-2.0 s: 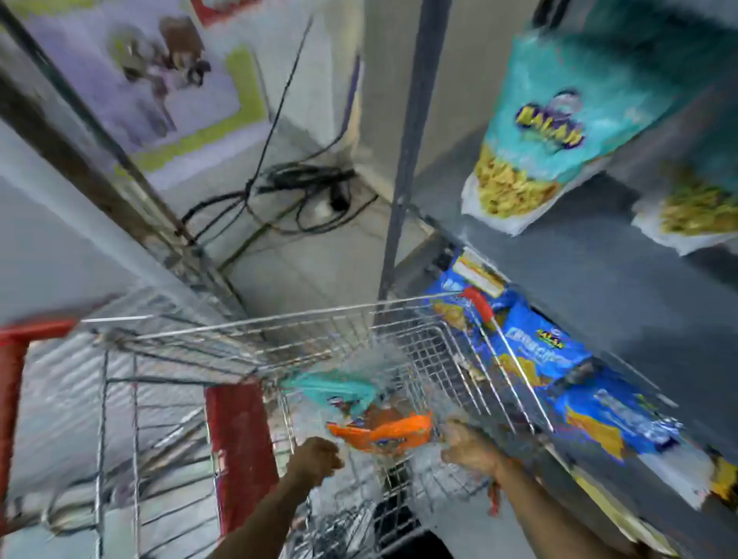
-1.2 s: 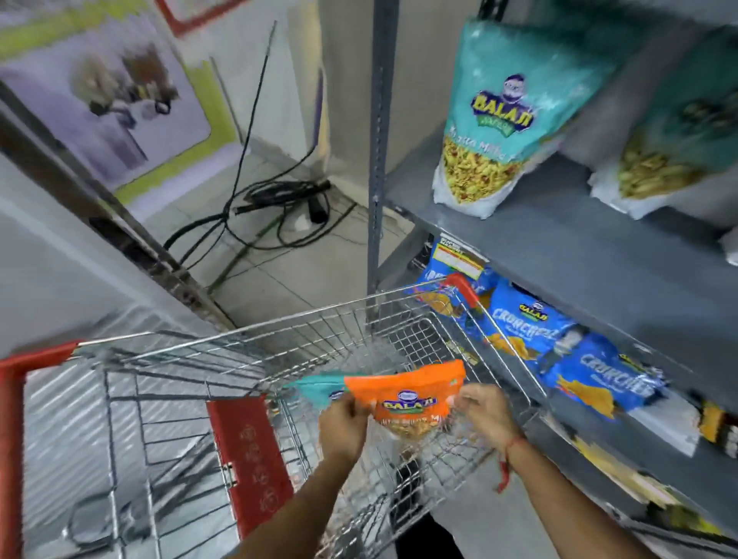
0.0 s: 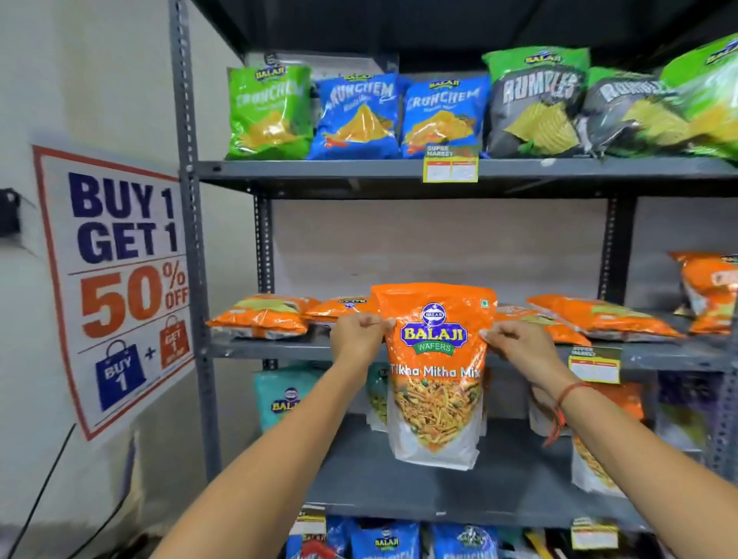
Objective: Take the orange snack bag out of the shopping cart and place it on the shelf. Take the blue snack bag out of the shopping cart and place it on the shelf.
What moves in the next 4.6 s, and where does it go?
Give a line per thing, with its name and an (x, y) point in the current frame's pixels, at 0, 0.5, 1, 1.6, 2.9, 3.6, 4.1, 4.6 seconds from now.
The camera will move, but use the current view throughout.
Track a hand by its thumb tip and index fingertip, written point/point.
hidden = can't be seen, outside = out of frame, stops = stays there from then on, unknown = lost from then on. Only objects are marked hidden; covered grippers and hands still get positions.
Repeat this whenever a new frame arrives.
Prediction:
orange Balaji snack pouch: (435, 371) (464, 440) (492, 433) (491, 433) hidden hidden (494, 433) (494, 433)
teal Balaji snack pouch: hidden hidden hidden hidden outside outside (362, 386) (408, 338)
left hand: (393, 317)/(390, 332) (436, 396)/(432, 407) (471, 402)/(470, 411) (454, 402)/(449, 404) outside outside (314, 346)/(312, 348) (362, 289)/(360, 292)
right hand: (480, 332)/(485, 347) (504, 407)/(507, 419) (525, 408)/(523, 415) (513, 402)/(532, 391) outside outside (404, 346)/(417, 361) (457, 296)/(462, 315)

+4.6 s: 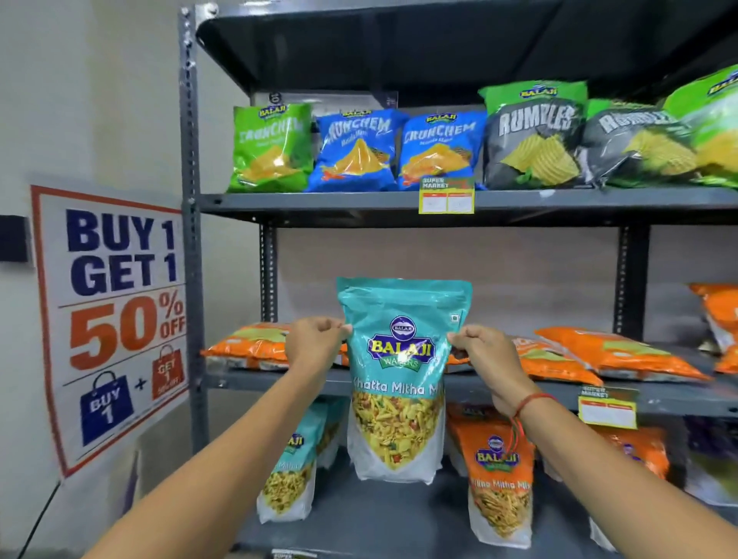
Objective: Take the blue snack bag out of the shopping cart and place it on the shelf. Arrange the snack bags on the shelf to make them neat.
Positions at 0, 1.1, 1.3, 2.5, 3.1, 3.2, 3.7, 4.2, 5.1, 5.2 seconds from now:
teal Balaji snack pouch: (399, 376) (393, 466) (395, 468) (402, 462) stops
orange Balaji snack pouch: (634, 467) (634, 467) (634, 467) (634, 467) (634, 467) (634, 467) (634, 467) (627, 483) stops
left hand: (350, 323)/(347, 327) (362, 436)/(360, 435) (364, 438)/(365, 436) (414, 499)/(405, 494) (507, 521)/(476, 508) (505, 520)/(480, 505) (505, 523)/(490, 516) (630, 544)/(590, 521) (566, 545)/(538, 523) (517, 551)/(491, 531)
right hand: (448, 332)/(455, 353) (423, 442)/(432, 458) (424, 447)/(428, 459) (441, 524)/(460, 497) (524, 541)/(541, 519) (521, 538)/(526, 513) (542, 543)/(554, 517) (648, 558)/(670, 537) outside/(632, 555) outside/(578, 557)

